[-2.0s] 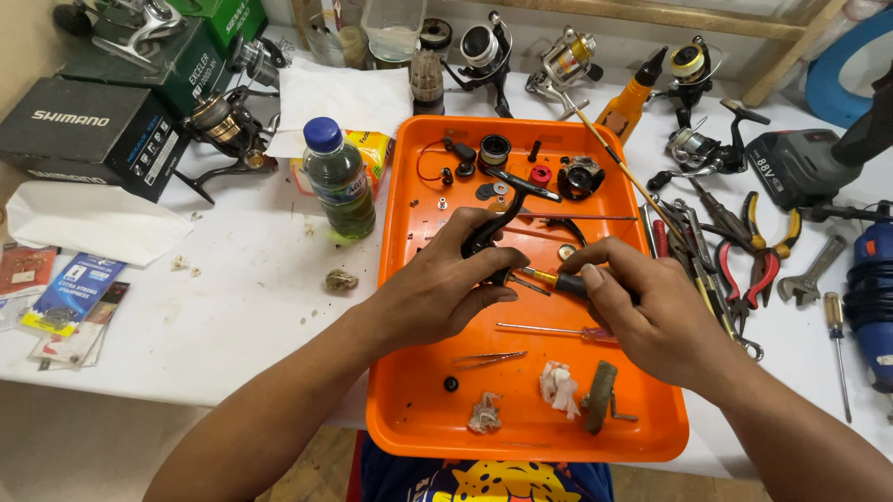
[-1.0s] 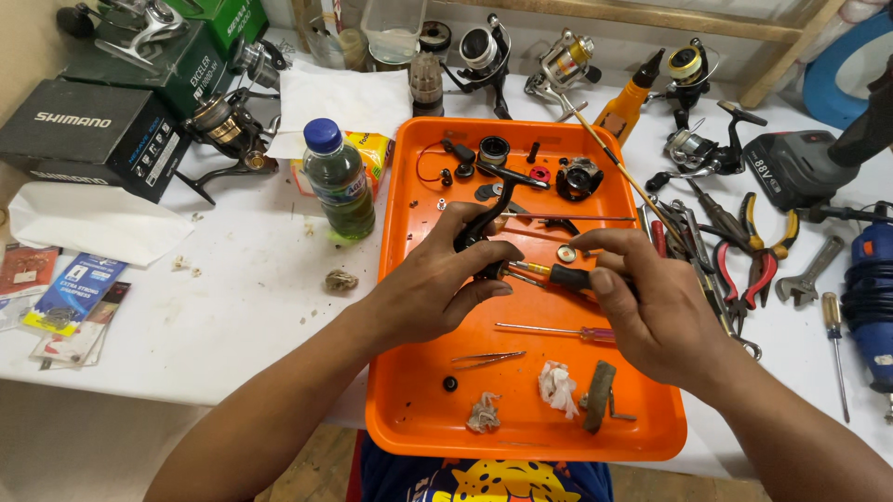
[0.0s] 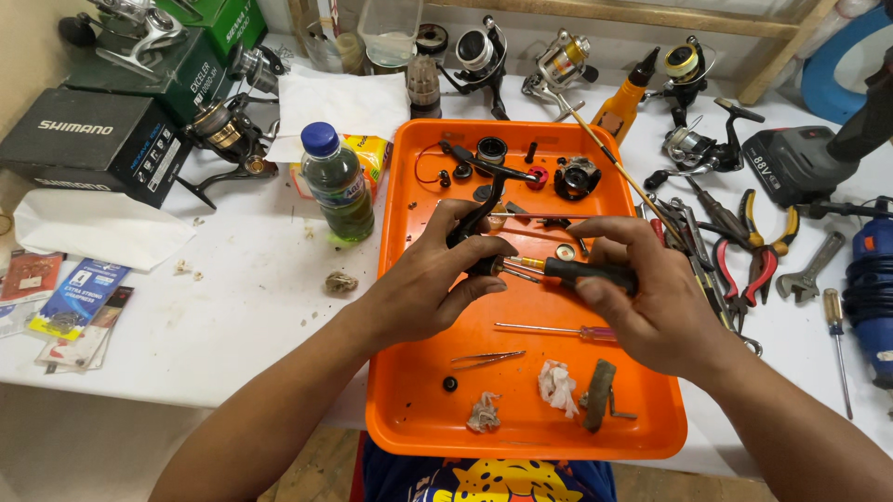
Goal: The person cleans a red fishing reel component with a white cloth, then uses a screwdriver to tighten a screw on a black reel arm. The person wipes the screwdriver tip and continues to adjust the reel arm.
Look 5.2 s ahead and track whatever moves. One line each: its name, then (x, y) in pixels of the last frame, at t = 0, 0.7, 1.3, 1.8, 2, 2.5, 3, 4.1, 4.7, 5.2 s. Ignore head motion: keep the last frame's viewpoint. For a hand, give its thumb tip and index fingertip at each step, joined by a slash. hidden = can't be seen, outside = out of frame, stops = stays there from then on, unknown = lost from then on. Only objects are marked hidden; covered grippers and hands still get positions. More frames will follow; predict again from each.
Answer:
black fishing reel body: (477, 244) (476, 244) (475, 243) (482, 248) (490, 254) (470, 232) (441, 223) (463, 228) (488, 261) (486, 261)
small black and gold screwdriver: (560, 268) (559, 266) (557, 266) (588, 235) (602, 247) (608, 236) (517, 287) (622, 222) (567, 301) (576, 303)
flat metal retaining washer: hidden hidden hidden hidden hidden hidden (466, 226) (484, 237) (510, 277) (520, 278)
left hand: (499, 279)/(509, 253) (499, 280)/(510, 251) (501, 279)/(510, 250) (507, 290)/(512, 257) (513, 293)/(516, 263) (499, 262)/(495, 230) (473, 237)/(471, 204) (489, 253)/(491, 222) (503, 294)/(502, 238) (498, 297)/(502, 237)
right hand: (583, 278)/(577, 232) (576, 283)/(580, 229) (573, 280)/(567, 238) (613, 239)/(576, 215) (588, 262)/(567, 246) (582, 226)/(564, 223) (512, 294)/(508, 283) (608, 229)/(619, 220) (519, 295)/(513, 257) (523, 291)/(521, 257)

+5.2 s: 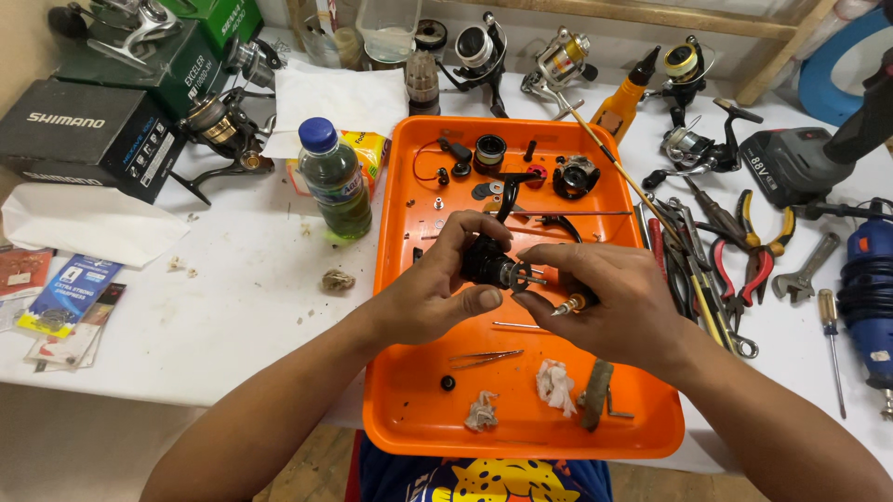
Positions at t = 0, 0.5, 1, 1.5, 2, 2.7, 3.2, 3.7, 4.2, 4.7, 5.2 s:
black fishing reel body: (486, 258) (480, 268) (481, 281) (485, 271) (471, 268) (443, 264) (464, 255) (462, 238) (463, 229) stops
small black and gold screwdriver: (576, 301) (627, 277) (608, 257) (602, 260) (613, 240) (598, 226) (615, 228) (607, 222) (591, 201) (586, 205) (583, 211)
flat metal retaining washer: (520, 276) (564, 252) (554, 275) (554, 278) (568, 251) (565, 224) (574, 230) (566, 221) (553, 198) (546, 206) (543, 212)
left hand: (498, 295)/(502, 234) (473, 242)/(488, 249) (479, 250)/(498, 257) (487, 250)/(500, 249) (473, 249)/(469, 223) (441, 244)/(456, 241) (460, 230)/(470, 227) (463, 211)/(474, 210) (465, 199)/(477, 196) stops
right hand: (523, 288)/(521, 254) (561, 268)/(572, 230) (575, 284)/(539, 268) (577, 283)/(540, 269) (594, 263)/(547, 251) (585, 254)/(540, 247) (602, 259)/(557, 250) (590, 251)/(551, 238) (575, 227)/(540, 214) (565, 237)/(535, 227) (562, 242)/(531, 229)

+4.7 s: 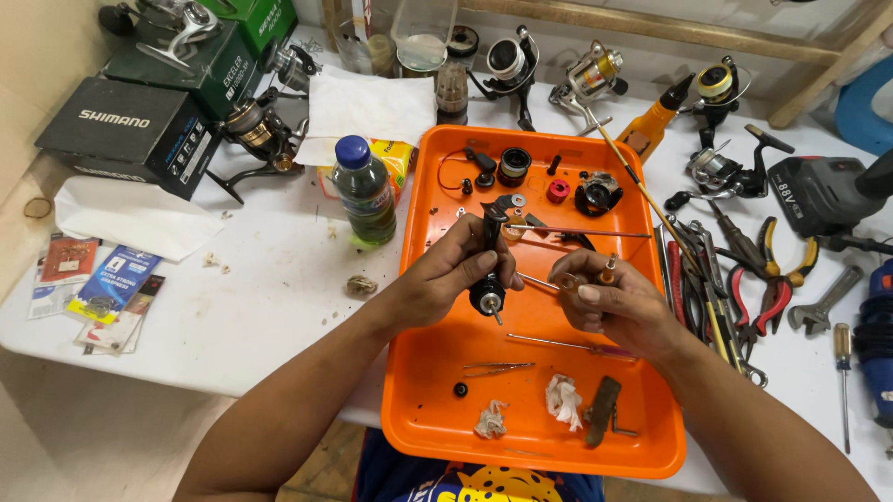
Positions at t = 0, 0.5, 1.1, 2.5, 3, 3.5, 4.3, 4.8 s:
small black and gold screwdriver: (607, 275) (605, 279) (608, 272) (578, 285) (572, 304) (563, 298) (557, 289) (557, 289)
flat metal retaining washer: (569, 283) (565, 285) (568, 282) (541, 340) stops
left hand: (493, 255)/(506, 252) (491, 252)/(504, 249) (494, 284)/(492, 275) (545, 307)/(543, 298) (530, 326)/(529, 307) (529, 342)/(526, 325) (524, 330)/(521, 316) (524, 329)/(521, 315)
right hand: (584, 291)/(555, 275) (580, 293)/(551, 274) (585, 292)/(556, 270) (556, 313)/(541, 310) (574, 335)/(575, 314) (568, 356)/(566, 336) (556, 371)/(549, 343) (554, 369)/(559, 352)

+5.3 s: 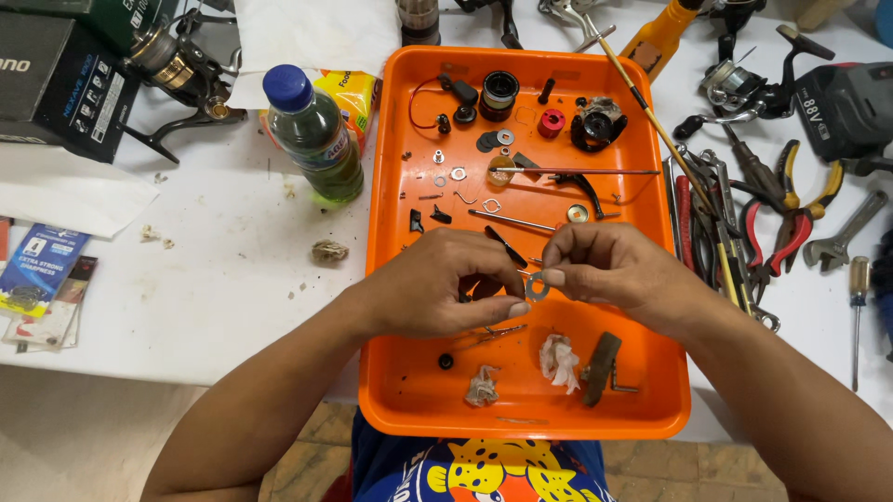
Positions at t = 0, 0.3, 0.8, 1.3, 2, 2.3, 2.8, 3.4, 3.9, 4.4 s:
flat metal retaining washer: (537, 286) (534, 287) (533, 295) (524, 295) (520, 297) (517, 294) (514, 291) (507, 270) (519, 266) (523, 275)
crumpled white cloth: (560, 363) (560, 363) (560, 363) (560, 363) (574, 320) (533, 283) (582, 230) (534, 302) (517, 334) (536, 269)
left hand: (525, 305)/(520, 305) (518, 295)/(513, 304) (518, 299)/(519, 306) (518, 298)/(509, 301) (512, 288)/(504, 294) (509, 291)/(519, 296) (505, 278)/(506, 285) (502, 263)/(496, 270) stops
right hand: (546, 277)/(546, 276) (552, 286)/(550, 286) (552, 296)/(547, 293) (561, 304)/(551, 298) (596, 338)/(599, 327) (529, 306)/(556, 284) (566, 238)/(567, 226) (535, 307)/(566, 321) (523, 338)/(557, 348) (541, 274)/(574, 301)

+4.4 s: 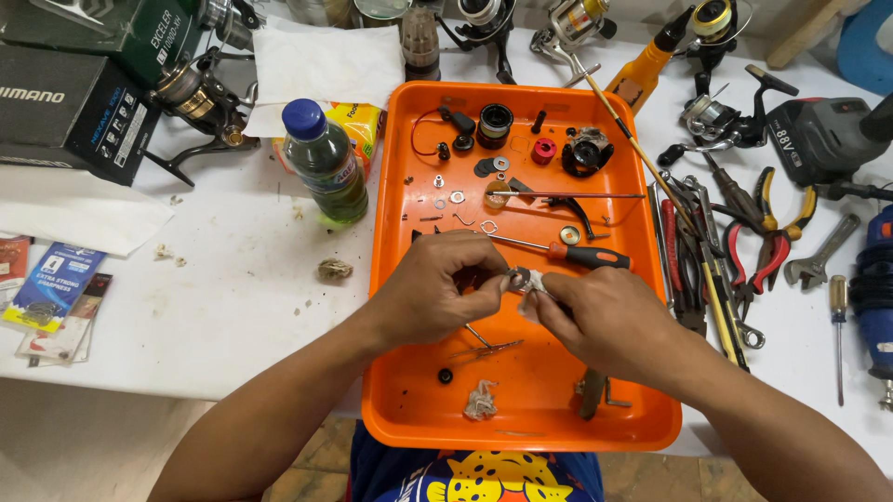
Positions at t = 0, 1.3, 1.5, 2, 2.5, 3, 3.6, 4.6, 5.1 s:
flat metal retaining washer: (518, 279) (548, 240) hidden hidden hidden hidden hidden hidden hidden
crumpled white cloth: (532, 287) (524, 261) (521, 271) (527, 273) (520, 269) (509, 264) (511, 268) (519, 265) (512, 268)
left hand: (504, 281)/(499, 288) (507, 279)/(510, 263) (505, 273)/(508, 240) (514, 272)/(519, 263) (517, 287)/(529, 263) (508, 272)/(519, 273) (512, 272)/(509, 282) (513, 276)/(516, 290) (518, 291)/(518, 287)
right hand: (536, 292)/(567, 317) (561, 243)/(562, 240) (540, 276)/(544, 268) (534, 281)/(540, 280) (537, 275)/(543, 274) (534, 275)/(526, 251) (527, 288)/(524, 262) (536, 275)/(535, 272) (527, 277)/(529, 271)

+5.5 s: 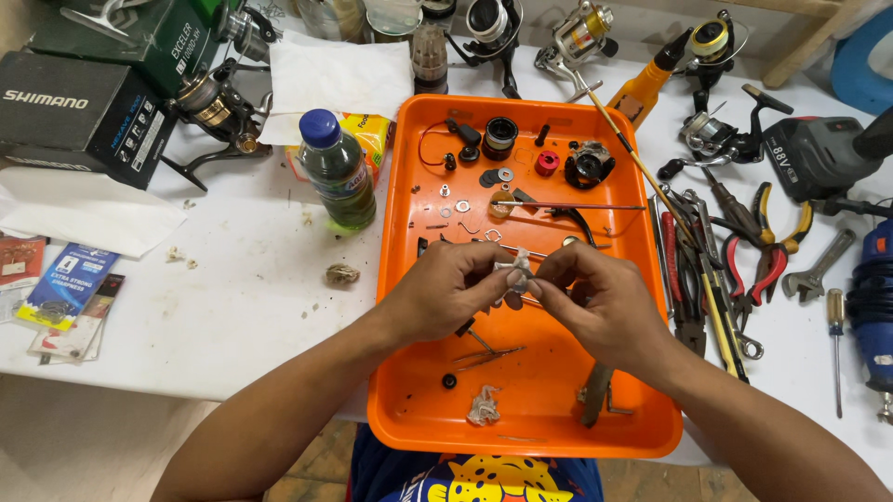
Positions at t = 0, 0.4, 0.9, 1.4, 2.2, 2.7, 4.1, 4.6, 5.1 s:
black fishing reel body: (463, 321) (463, 321) (463, 321) (463, 321) (463, 321) hidden (491, 274) (497, 251) (490, 253)
flat metal retaining washer: (515, 278) (517, 283) (519, 289) (521, 296) (556, 332) (579, 354) stops
crumpled white cloth: (516, 271) (518, 273) (518, 289) (524, 296) (503, 246) (527, 297) (571, 349) (571, 349) hidden
left hand: (516, 277)/(524, 281) (518, 282)/(522, 288) (522, 300)/(520, 308) (521, 302)/(521, 311) (500, 246)/(508, 242) (514, 292)/(517, 277) (487, 243)/(480, 250) (474, 224)/(483, 218) (489, 266)/(489, 225)
right hand: (533, 287)/(533, 280) (536, 278)/(537, 284) (535, 296)/(542, 295) (545, 298)/(549, 299) (586, 336)/(583, 347) (530, 316)/(528, 278) (567, 312)/(571, 273) (524, 275)/(524, 238) (520, 274)/(515, 244)

